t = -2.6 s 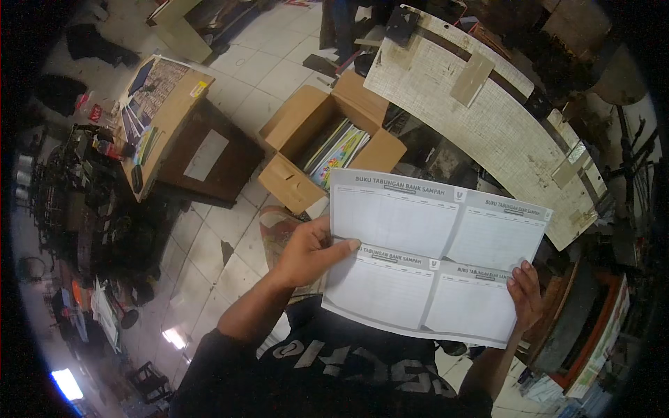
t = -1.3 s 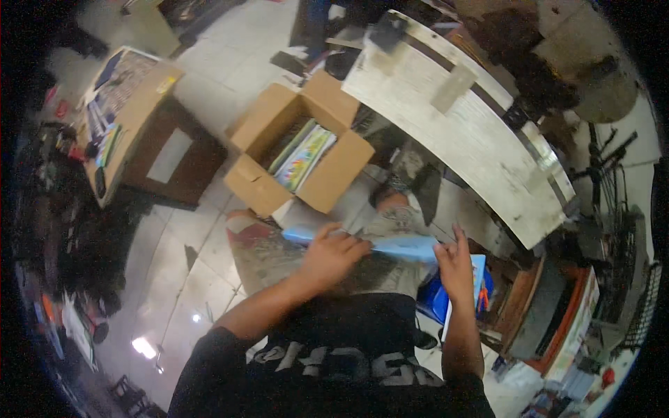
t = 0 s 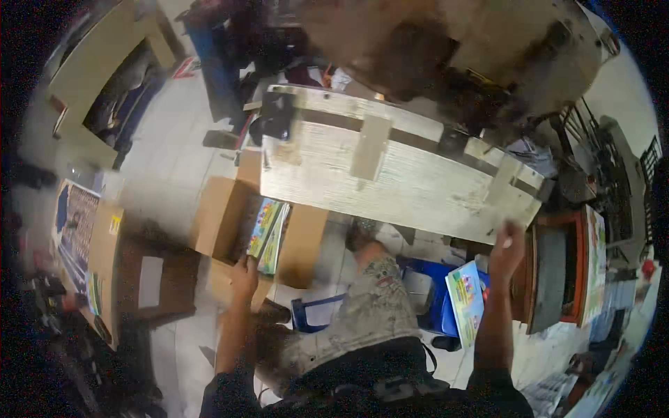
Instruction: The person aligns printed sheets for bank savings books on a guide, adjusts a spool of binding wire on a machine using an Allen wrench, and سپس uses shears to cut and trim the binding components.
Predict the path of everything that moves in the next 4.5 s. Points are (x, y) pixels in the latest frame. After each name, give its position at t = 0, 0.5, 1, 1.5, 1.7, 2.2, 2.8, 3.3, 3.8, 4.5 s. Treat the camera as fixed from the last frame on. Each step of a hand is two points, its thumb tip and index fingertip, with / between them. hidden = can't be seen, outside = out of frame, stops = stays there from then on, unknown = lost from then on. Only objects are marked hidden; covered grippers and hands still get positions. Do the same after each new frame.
left hand: (254, 260)/(252, 260) (279, 152)/(271, 130) (429, 146)/(418, 134) (433, 145)/(421, 134) (431, 141)/(422, 127) (436, 132)/(429, 119) (439, 136)/(429, 120) (438, 152)/(429, 123) (258, 343)/(243, 325) (185, 384)/(171, 380)
right hand: (501, 228)/(505, 222) (539, 167)/(541, 166) (541, 168)/(542, 166) (542, 169)/(543, 168) (544, 170)/(545, 168) (545, 168)/(549, 166) (544, 166)/(546, 165) (544, 167)/(545, 165) (546, 160)/(552, 157) (545, 153)/(559, 152)

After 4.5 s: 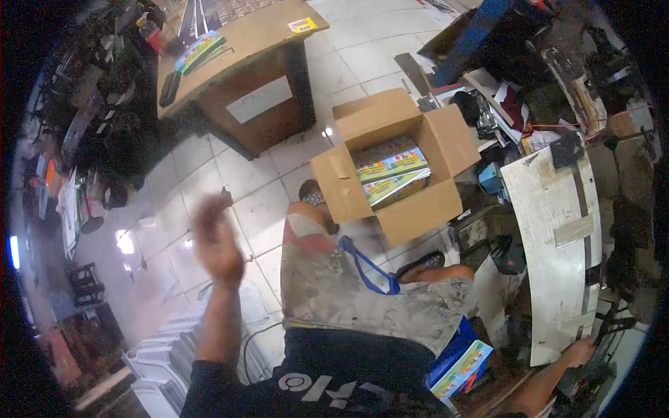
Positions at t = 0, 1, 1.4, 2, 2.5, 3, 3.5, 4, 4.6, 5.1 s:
colorful savings booklet: (460, 371) (460, 371) (460, 371) (460, 371) (457, 363) (456, 361) (478, 378) (580, 331) (584, 325) (584, 311)
left hand: (222, 224)/(208, 204) (328, 264)/(339, 245) (333, 249)/(337, 233) (332, 237)/(335, 225) (325, 234)/(330, 224) (324, 230)/(329, 221) (277, 234)/(279, 220) (553, 290)/(553, 270) (583, 281)/(589, 267) (585, 251)/(594, 237)
right hand: (589, 333)/(593, 342) (588, 335)/(587, 344) (582, 339)/(589, 345) (485, 367)/(495, 368) (445, 349)/(462, 356) (448, 345)/(465, 354) (493, 390)/(493, 389) (560, 337)/(575, 325) (547, 331)/(561, 319) (540, 345)/(553, 337)

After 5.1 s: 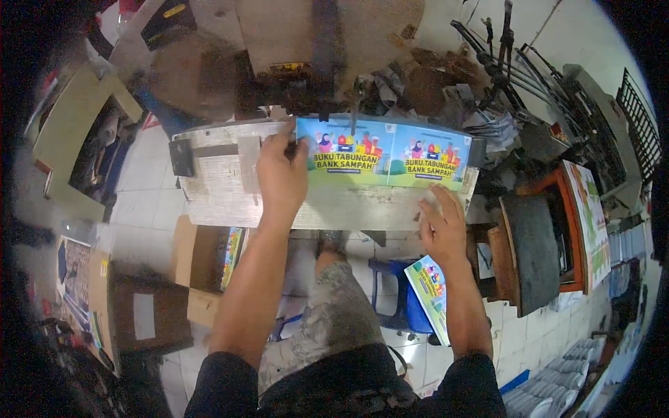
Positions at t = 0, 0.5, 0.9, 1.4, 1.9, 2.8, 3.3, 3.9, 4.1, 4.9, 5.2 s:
colorful savings booklet: (387, 154) (357, 158) (356, 158) (343, 154) (343, 153) (329, 155) (325, 155) (309, 152) (314, 152) (298, 153) (296, 151)
left hand: (300, 143)/(291, 125) (305, 143)/(298, 120) (307, 143)/(298, 120) (304, 133)/(296, 122) (318, 133)/(312, 124) (314, 141)/(312, 124) (317, 140)/(317, 126) (237, 144)/(222, 129) (237, 143)/(223, 126) (224, 148)/(209, 128) (227, 147)/(215, 128)
right hand: (426, 219)/(421, 200) (450, 151)/(458, 127) (452, 149)/(460, 124) (453, 147)/(469, 124) (450, 150)/(467, 127) (452, 148)/(467, 127) (451, 149)/(469, 127) (395, 154)/(411, 120) (402, 156)/(418, 123) (383, 158)/(398, 117) (386, 154)/(398, 115)

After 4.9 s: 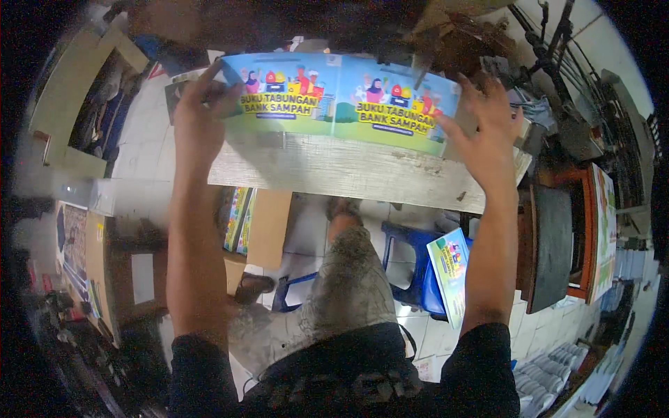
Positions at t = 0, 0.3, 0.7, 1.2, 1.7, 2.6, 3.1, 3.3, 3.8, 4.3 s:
colorful savings booklet: (337, 100) (340, 97) (346, 98) (343, 101) (297, 104) (289, 105) (273, 298) (258, 312) (258, 342) (255, 328)
left hand: (236, 89)/(218, 65) (241, 87)/(226, 64) (243, 89)/(229, 54) (243, 88)/(230, 54) (213, 99)/(196, 64) (191, 110)/(174, 80) (193, 308)/(186, 299) (180, 318)/(178, 328) (165, 355)/(174, 349) (175, 360)/(173, 361)
right hand: (437, 122)/(462, 79) (443, 118)/(463, 76) (446, 117)/(461, 80) (443, 115)/(461, 78) (406, 111)/(431, 70) (398, 111)/(430, 77) (378, 281)/(384, 270) (376, 313)/(383, 313) (396, 336)/(399, 329) (403, 319)/(410, 301)

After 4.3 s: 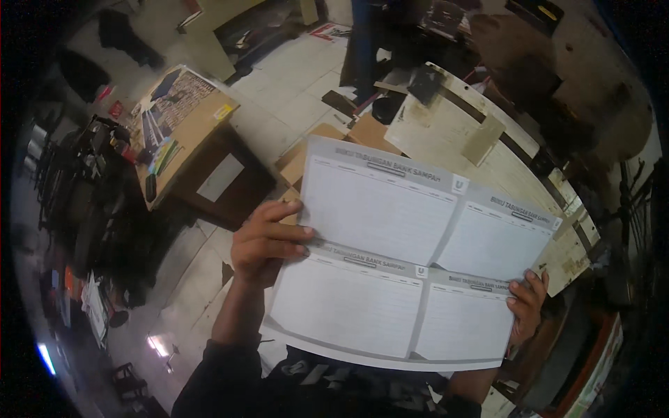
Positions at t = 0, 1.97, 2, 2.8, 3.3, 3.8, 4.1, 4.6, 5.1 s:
colorful savings booklet: (418, 263) (409, 193) stops
colorful savings booklet: hidden (478, 330) (477, 328) (620, 305) (565, 220) (539, 194) (551, 207) (558, 209) (556, 209)
left hand: (304, 250)/(297, 251) (324, 200)/(322, 189) (320, 201)/(318, 190) (484, 235)/(482, 224) (542, 168)/(538, 164) (514, 135)/(503, 124) (522, 151)/(517, 134) (528, 155)/(530, 136) (527, 156)/(531, 139)
right hand: (501, 312)/(509, 301) (458, 330)/(478, 329) (459, 330)/(479, 329) (601, 324)/(614, 312) (552, 264)/(563, 243) (557, 281)/(568, 267) (582, 269)/(593, 258) unknown

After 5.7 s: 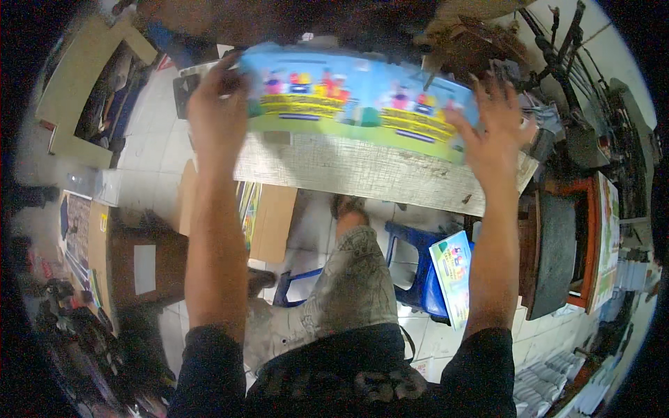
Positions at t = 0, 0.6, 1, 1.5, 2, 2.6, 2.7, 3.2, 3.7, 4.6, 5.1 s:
colorful savings booklet: (361, 102) (346, 102) (343, 97) (302, 97) (303, 100) (306, 294) (293, 304) (293, 325) (321, 291) (247, 211) (247, 211)
colorful savings booklet: (453, 278) (453, 278) (453, 278) (453, 278) (453, 278) (453, 278) (453, 278) (453, 278) (453, 278) (437, 269) (444, 281)
left hand: (251, 77)/(239, 57) (248, 80)/(232, 55) (244, 81)/(232, 55) (207, 93)/(195, 63) (207, 95)/(193, 72) (229, 318)/(225, 300) (221, 323)/(217, 320) (213, 339)/(203, 344) (292, 305)/(281, 277) (221, 228)/(219, 216) (219, 227)/(218, 216)
right hand: (450, 116)/(474, 83) (446, 113)/(471, 84) (447, 104)/(474, 78) (405, 100)/(435, 68) (398, 107)/(437, 73) (395, 296)/(396, 281) (394, 308)/(392, 306) (398, 326)/(409, 324) (325, 273)/(326, 257) (420, 275)/(444, 265) (465, 280)/(471, 274)

